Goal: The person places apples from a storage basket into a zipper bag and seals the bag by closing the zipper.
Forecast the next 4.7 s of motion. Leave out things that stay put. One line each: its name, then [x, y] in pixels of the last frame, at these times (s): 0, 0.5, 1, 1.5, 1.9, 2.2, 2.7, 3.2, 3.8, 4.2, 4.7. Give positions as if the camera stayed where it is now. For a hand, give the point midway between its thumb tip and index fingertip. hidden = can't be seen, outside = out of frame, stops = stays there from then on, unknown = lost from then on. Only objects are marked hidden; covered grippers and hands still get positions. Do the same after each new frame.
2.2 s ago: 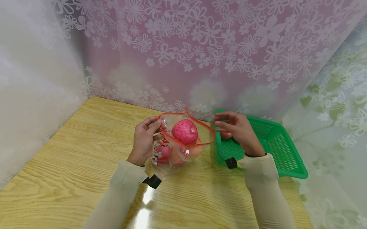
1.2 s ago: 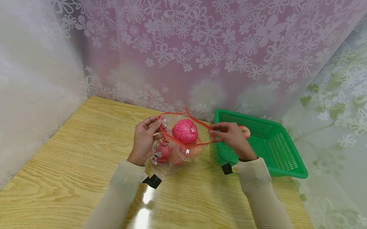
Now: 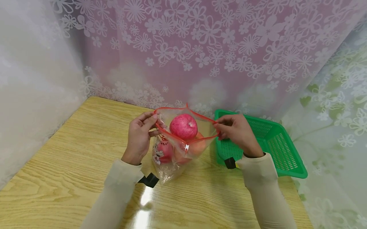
right hand: [217, 126] [219, 120] [220, 118] [222, 116] [219, 120] [216, 122] [213, 125] [211, 128] [211, 129] [212, 128] [228, 120]

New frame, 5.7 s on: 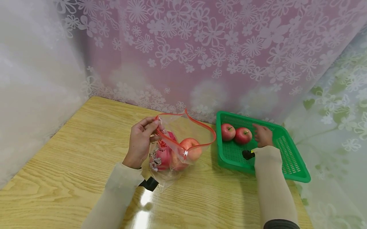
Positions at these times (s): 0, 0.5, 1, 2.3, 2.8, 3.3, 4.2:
red apple: [243, 135] [243, 135] [244, 136] hidden hidden hidden [244, 126]
right hand: [256, 124] [253, 131] [250, 133] unknown

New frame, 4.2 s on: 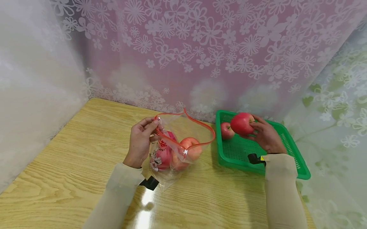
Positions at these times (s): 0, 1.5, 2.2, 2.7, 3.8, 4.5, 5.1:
red apple: [243, 124] [206, 120] [172, 137] stops
right hand: [253, 118] [214, 110] [205, 113] [205, 115] [219, 113] [231, 113] [239, 117]

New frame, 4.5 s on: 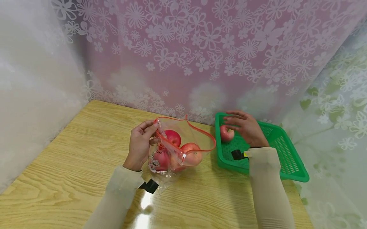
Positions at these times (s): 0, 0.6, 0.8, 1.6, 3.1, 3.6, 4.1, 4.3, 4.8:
red apple: [227, 134] [227, 134] [227, 134] [227, 134] [225, 132] [226, 131] [227, 129] [227, 128] [228, 123]
right hand: [230, 116] [237, 119] [238, 120] [238, 122] [231, 132] unknown

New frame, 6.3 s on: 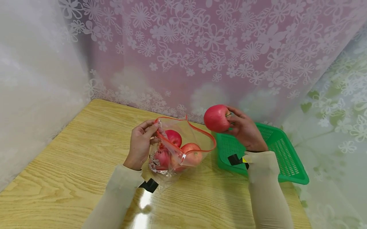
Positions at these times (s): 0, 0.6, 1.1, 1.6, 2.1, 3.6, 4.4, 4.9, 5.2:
red apple: [218, 118] [206, 123] [198, 128] [193, 130] [174, 157] stops
right hand: [229, 112] [217, 114] [207, 119] [201, 121] [200, 122] [203, 130] [196, 154] [194, 158] [198, 155]

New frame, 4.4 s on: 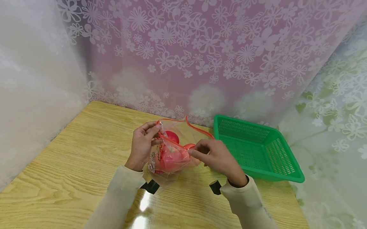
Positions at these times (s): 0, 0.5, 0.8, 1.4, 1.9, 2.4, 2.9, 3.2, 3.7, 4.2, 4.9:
red apple: [173, 158] [173, 158] [173, 158] [177, 156] [185, 156] [186, 157] [186, 156] [186, 156] [193, 155] [196, 149] [195, 149]
left hand: [164, 125] [164, 125] [164, 124] [165, 125] [158, 116] [171, 113] [181, 114] [180, 116] [173, 112] [160, 114] [152, 120]
right hand: [194, 154] [192, 157] [196, 154] [198, 144] [205, 139] [205, 140] [206, 140] [207, 141] [213, 138] [219, 132] [220, 133]

